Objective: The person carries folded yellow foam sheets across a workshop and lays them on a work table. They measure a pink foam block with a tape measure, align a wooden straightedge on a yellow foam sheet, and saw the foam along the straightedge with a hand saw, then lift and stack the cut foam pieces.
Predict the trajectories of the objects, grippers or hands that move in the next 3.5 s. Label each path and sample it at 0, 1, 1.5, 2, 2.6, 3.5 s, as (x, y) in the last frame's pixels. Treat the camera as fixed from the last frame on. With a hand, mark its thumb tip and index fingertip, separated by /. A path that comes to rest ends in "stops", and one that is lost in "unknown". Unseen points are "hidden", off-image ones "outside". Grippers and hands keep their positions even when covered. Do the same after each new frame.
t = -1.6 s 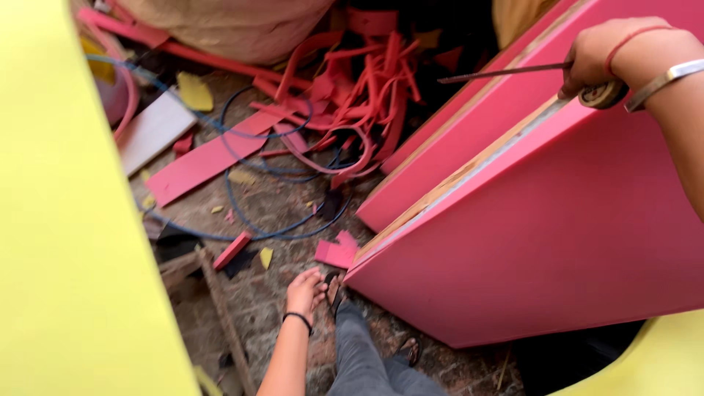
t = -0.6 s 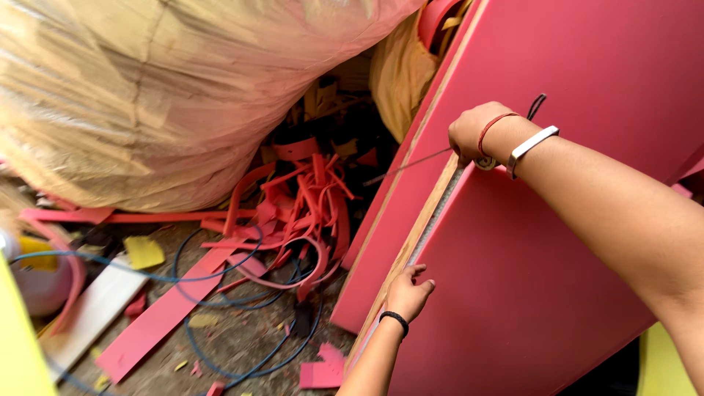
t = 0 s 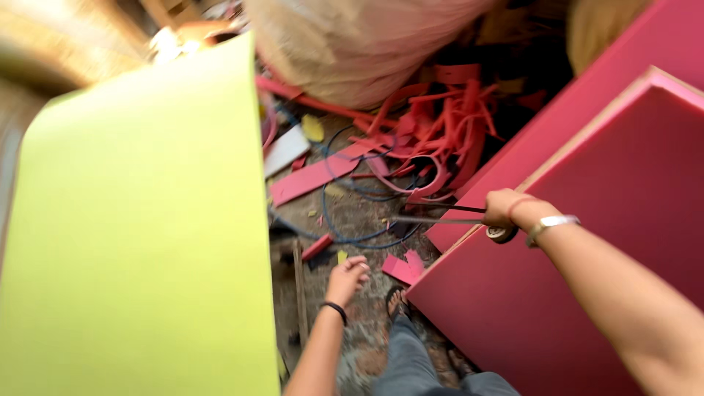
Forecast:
steel ruler blade: (449, 206) (241, 369) (152, 390) outside outside outside
blue tape measure: (500, 232) outside outside outside outside outside
left hand: (366, 266)/(367, 260) outside outside outside outside outside
right hand: (488, 217)/(496, 216) outside outside outside outside outside

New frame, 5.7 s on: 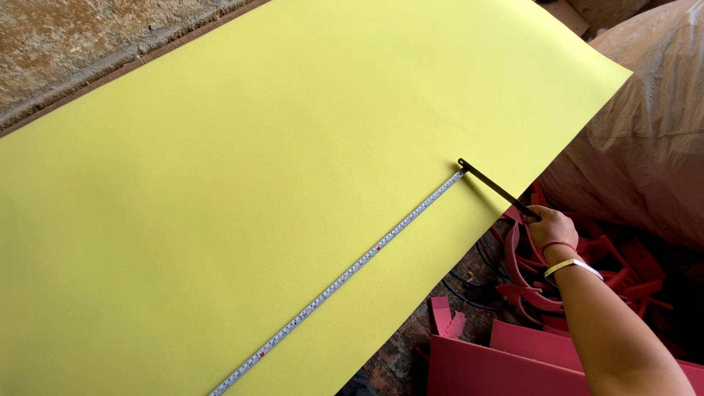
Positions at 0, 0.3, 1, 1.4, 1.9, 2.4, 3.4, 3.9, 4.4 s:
steel ruler blade: (498, 189) (498, 190) (448, 200) (285, 213) (207, 143) (184, 142) (400, 91) (394, 88) (425, 97)
blue tape measure: hidden hidden (311, 309) (182, 363) (78, 254) (48, 241) hidden hidden (170, 218)
right hand: (526, 219)/(527, 210) (530, 220)/(529, 211) (453, 242)/(464, 223) (302, 252)/(306, 249) (240, 168)/(239, 170) (213, 160)/(215, 161) (424, 115)/(422, 116) (420, 110)/(417, 112) (433, 125)/(432, 124)

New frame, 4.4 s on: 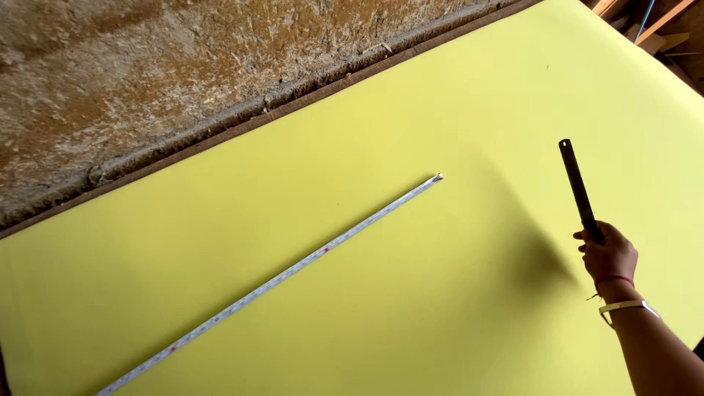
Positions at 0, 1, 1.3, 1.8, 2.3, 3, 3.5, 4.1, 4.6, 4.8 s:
steel ruler blade: (579, 189) outside outside outside outside outside outside outside outside outside
blue tape measure: (275, 280) outside outside outside stops
long wooden straightedge: outside outside outside outside outside outside outside outside outside (609, 377)
left hand: (112, 374)/(107, 376) outside outside outside outside outside outside outside (525, 367)/(509, 348) (580, 364)/(557, 342)
right hand: (586, 225)/(581, 221) outside outside outside outside outside outside outside outside outside

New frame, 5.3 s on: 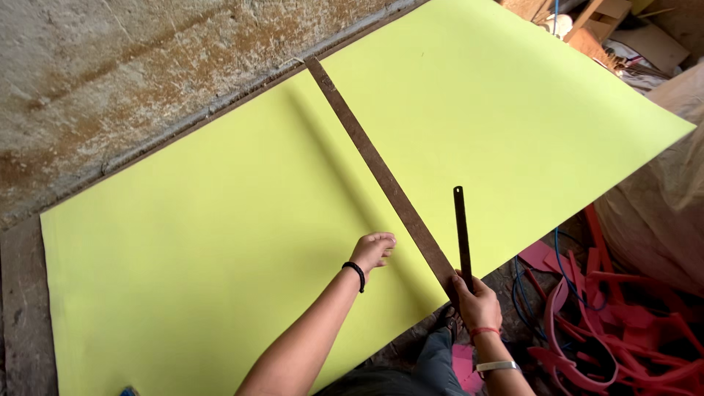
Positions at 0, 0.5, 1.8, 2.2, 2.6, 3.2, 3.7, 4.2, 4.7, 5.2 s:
steel ruler blade: (463, 240) (440, 213) (441, 248) (431, 250) (432, 250) (438, 218) (429, 225) (434, 146) (374, 87) (333, 81)
long wooden straightedge: (394, 192) (383, 164) (411, 191) (409, 196) (411, 197) (387, 159) (380, 161) (385, 165) (370, 136) (365, 125)
left hand: (393, 242)/(394, 241) (397, 217)/(372, 201) (397, 180)/(373, 159) (394, 182)/(370, 161) (394, 183)/(370, 161) (395, 182)/(370, 161) (397, 181)/(371, 161) (383, 171)/(363, 137) (393, 176)/(363, 136) (397, 178)/(366, 138)
right hand: (458, 281)/(462, 278) (450, 250)/(451, 244) (462, 283)/(478, 268) (449, 280)/(463, 269) (461, 281)/(474, 271) (443, 261)/(443, 259) (434, 268)/(435, 265) (427, 189)/(424, 183) (385, 118)/(388, 115) (349, 102)/(343, 91)

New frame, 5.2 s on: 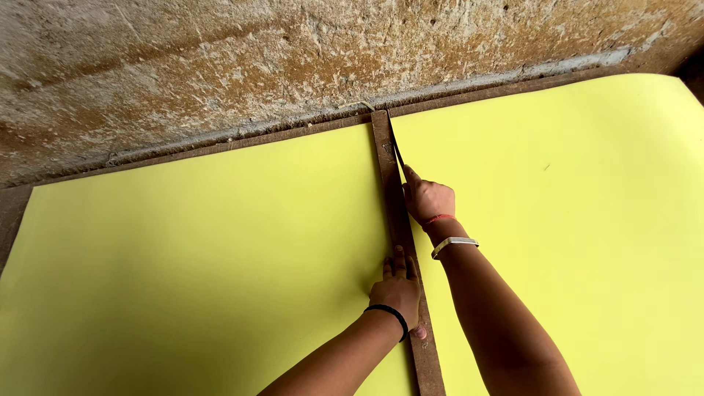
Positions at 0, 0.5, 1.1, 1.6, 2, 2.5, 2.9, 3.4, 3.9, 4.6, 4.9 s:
steel ruler blade: (398, 152) (395, 161) (419, 305) outside outside outside outside outside outside outside outside
long wooden straightedge: (406, 253) (405, 255) (408, 294) (418, 364) outside outside (423, 381) (428, 343) (428, 348) (431, 344) (432, 362)
yellow foam sheet piece: (567, 231) (567, 231) (567, 231) (567, 231) (567, 231) (567, 231) (628, 330) (660, 307) (632, 273) (601, 249) (601, 249)
left hand: (423, 342)/(407, 254) (420, 342)/(405, 256) (410, 310)/(398, 237) outside/(414, 342) outside/(416, 345) outside/(420, 350) outside/(418, 364) outside/(423, 365) outside/(419, 368) outside outside
right hand: (407, 187)/(407, 168) (403, 197)/(402, 178) (441, 373)/(436, 340) outside outside outside outside outside outside outside outside

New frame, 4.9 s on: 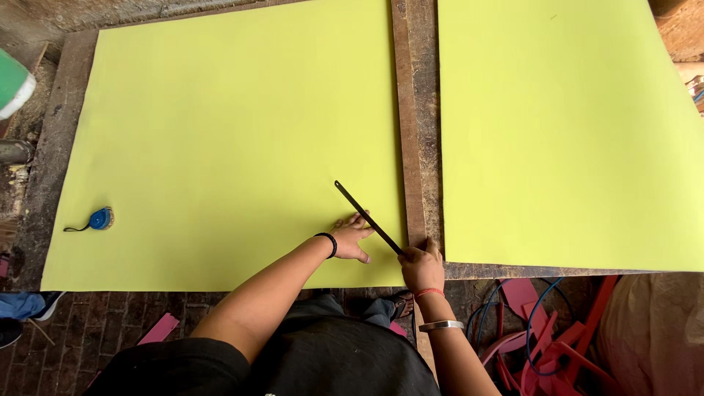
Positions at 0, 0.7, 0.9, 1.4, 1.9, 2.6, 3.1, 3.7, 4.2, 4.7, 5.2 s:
steel ruler blade: (370, 220) (400, 203) (413, 197) (295, 202) (209, 265) (85, 357) outside outside outside outside outside
long wooden straightedge: (414, 187) (428, 172) (420, 168) (257, 128) (76, 231) outside outside outside outside outside outside
left hand: (367, 263)/(374, 229) (321, 261)/(329, 254) (308, 272)/(316, 264) (213, 181)/(234, 171) (4, 254)/(70, 218) outside outside outside outside outside outside
right hand: (395, 253)/(398, 245) (428, 244)/(435, 240) (425, 244)/(433, 244) (334, 244)/(335, 252) (234, 278)/(233, 280) (148, 342)/(152, 345) outside outside outside outside outside

